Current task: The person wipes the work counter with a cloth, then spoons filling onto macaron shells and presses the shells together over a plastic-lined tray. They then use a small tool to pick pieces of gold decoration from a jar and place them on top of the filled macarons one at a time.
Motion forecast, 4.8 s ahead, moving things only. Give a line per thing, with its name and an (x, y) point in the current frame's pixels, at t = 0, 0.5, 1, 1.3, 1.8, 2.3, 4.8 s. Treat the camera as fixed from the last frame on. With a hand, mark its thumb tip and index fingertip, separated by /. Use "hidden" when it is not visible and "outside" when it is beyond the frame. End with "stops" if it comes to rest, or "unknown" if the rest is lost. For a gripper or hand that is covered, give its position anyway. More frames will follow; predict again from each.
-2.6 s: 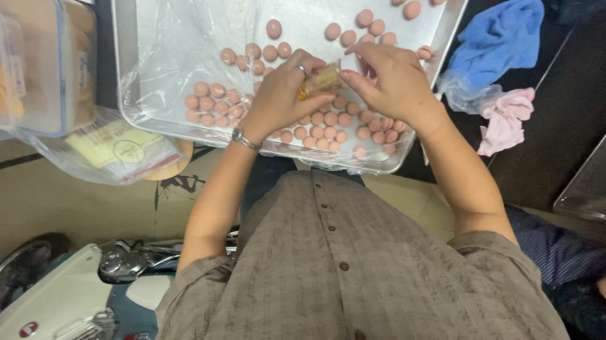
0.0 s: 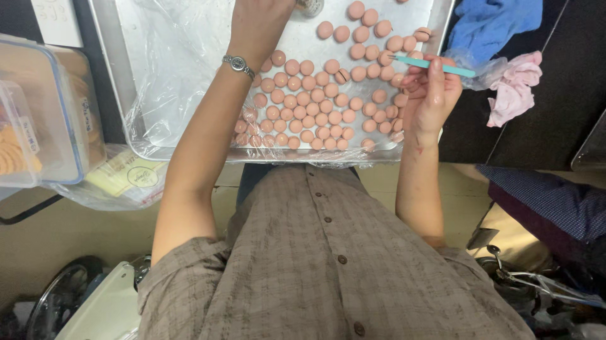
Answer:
small clear jar of gold flakes: hidden hidden (285, 2) (303, 28) (330, 56) (327, 54) hidden
teal tweezers: (433, 65) (427, 64) (429, 61) (425, 67) (381, 71) (375, 62) (342, 13)
right hand: (439, 62)/(429, 59) (435, 60)/(427, 56) (447, 59)/(438, 54) (439, 75)/(450, 68) (361, 71)/(373, 61) (359, 60)/(365, 52) (341, 13)/(344, 5)

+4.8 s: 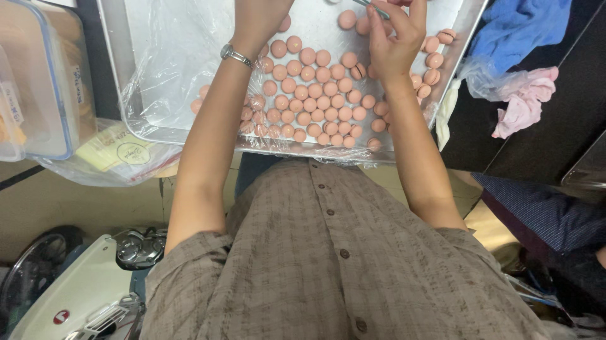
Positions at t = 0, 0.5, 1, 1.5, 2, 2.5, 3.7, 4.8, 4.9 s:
white jar lid: hidden hidden (346, 6) (364, 76) (381, 110) (380, 121) (385, 123) stops
teal tweezers: (372, 8) (363, 0) (375, 5) (404, 100) (442, 136) (468, 153) (471, 139) (469, 133) (469, 133)
left hand: outside/(295, 2) (334, 15)/outside (349, 16)/outside (365, 94)/(361, 66) (375, 127)/(376, 104) (370, 134)/(375, 111) (373, 127)/(388, 113) (370, 121)/(393, 112) (370, 122)/(392, 113)
right hand: (370, 7)/outside (364, 5)/(371, 0) (367, 8)/(378, 0) (377, 97)/(402, 83) (399, 123)/(420, 109) (436, 139)/(450, 126) (457, 135)/(458, 126) (452, 127)/(453, 122) (454, 127)/(454, 123)

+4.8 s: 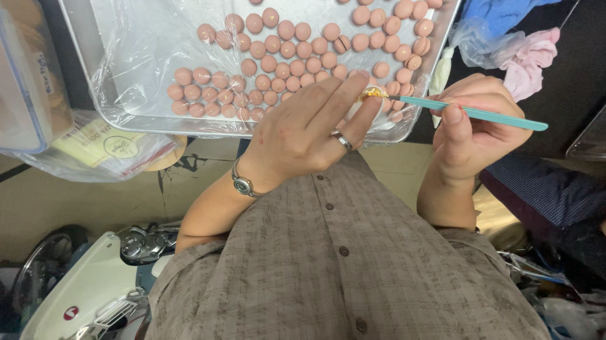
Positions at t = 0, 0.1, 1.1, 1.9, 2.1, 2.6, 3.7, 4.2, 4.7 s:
white jar lid: (370, 100) (370, 100) (354, 77) (366, 80) (360, 82) (350, 76) stops
teal tweezers: (468, 111) (469, 111) (459, 91) (455, 88) (455, 67) (456, 2) outside outside outside
left hand: (352, 102)/(375, 88) (351, 103)/(375, 89) (345, 91)/(365, 66) (371, 94)/(375, 66) (357, 89)/(370, 68) (349, 96)/(361, 65) (347, 92)/(359, 61) (346, 94)/(358, 64) (348, 97)/(357, 64)
right hand: (448, 105)/(450, 101) (451, 105)/(451, 101) (446, 92)/(443, 82) (443, 85)/(440, 83) (442, 61)/(440, 60) outside outside outside outside

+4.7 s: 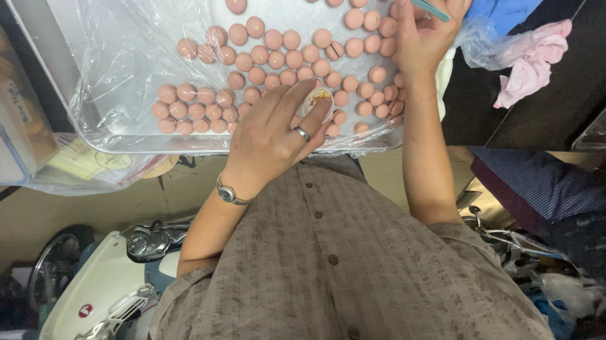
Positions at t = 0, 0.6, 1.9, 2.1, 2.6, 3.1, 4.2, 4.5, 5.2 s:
white jar lid: (318, 104) (328, 102) (334, 101) (334, 101) (335, 100) (312, 102) (301, 104) (311, 98) (372, 120)
teal tweezers: (427, 7) (422, 107) (423, 106) (422, 103) (426, 99) (401, 42) (372, 28) (486, 63) (536, 110)
left hand: (322, 124)/(326, 97) (333, 115)/(337, 94) (324, 109)/(341, 92) (327, 110)/(340, 92) (323, 109)/(342, 92) (316, 120)/(321, 99) (308, 124)/(310, 99) (317, 117)/(322, 93) (370, 136)/(386, 118)
right hand: outside (406, 104)/(408, 96) (405, 101)/(406, 94) (406, 101)/(406, 93) (411, 95)/(410, 91) (386, 39)/(388, 34) (358, 27)/(360, 15) (478, 52)/(481, 46) (534, 102)/(535, 103)

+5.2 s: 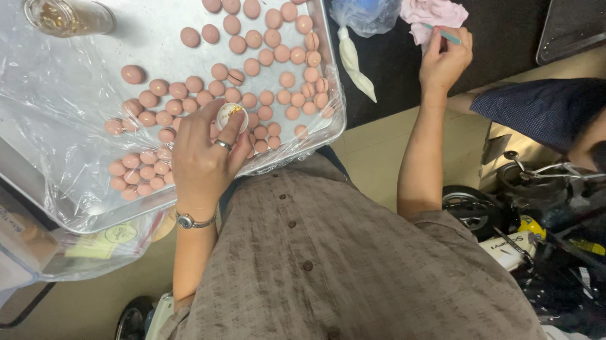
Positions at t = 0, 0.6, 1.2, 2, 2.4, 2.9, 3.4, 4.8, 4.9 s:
white jar lid: (232, 118) (266, 121) (291, 118) (247, 189) (213, 206) (209, 203) (212, 200) (215, 194) (216, 193)
teal tweezers: (443, 34) (465, 47) (566, 73) (368, 148) (320, 158) (314, 154) (317, 159) (308, 103) (307, 103)
pink cloth: (432, 15) (434, 28) (416, 54) (365, 37) stops
left hand: (244, 132)/(240, 112) (276, 138)/(274, 117) (297, 135)/(300, 113) (241, 185)/(250, 181) (209, 203)/(209, 201) (203, 205)/(201, 199) (205, 202)/(206, 195) (204, 205)/(202, 187) (209, 201)/(202, 186)
right hand: (437, 28)/(439, 28) (459, 37)/(458, 39) (563, 67)/(555, 63) (327, 165)/(345, 137) (278, 172)/(298, 145) (273, 168)/(295, 141) (272, 169)/(294, 144) (281, 130)/(293, 114) (281, 130)/(292, 114)

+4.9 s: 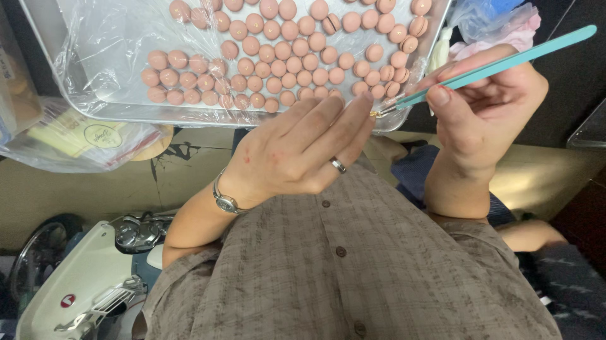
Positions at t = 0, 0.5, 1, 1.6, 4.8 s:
white jar lid: (369, 118) (368, 114) (368, 113) (366, 108) outside
teal tweezers: (489, 71) (486, 68) (485, 69) (489, 66) (453, 12)
left hand: (349, 125)/(364, 104) (345, 117)/(362, 103) (347, 119)/(360, 102) (336, 113)/(356, 96) outside
right hand: (437, 88)/(453, 77) (436, 81)/(453, 71) (435, 83)/(453, 74) (443, 78)/(462, 65) (442, 9)/(440, 14)

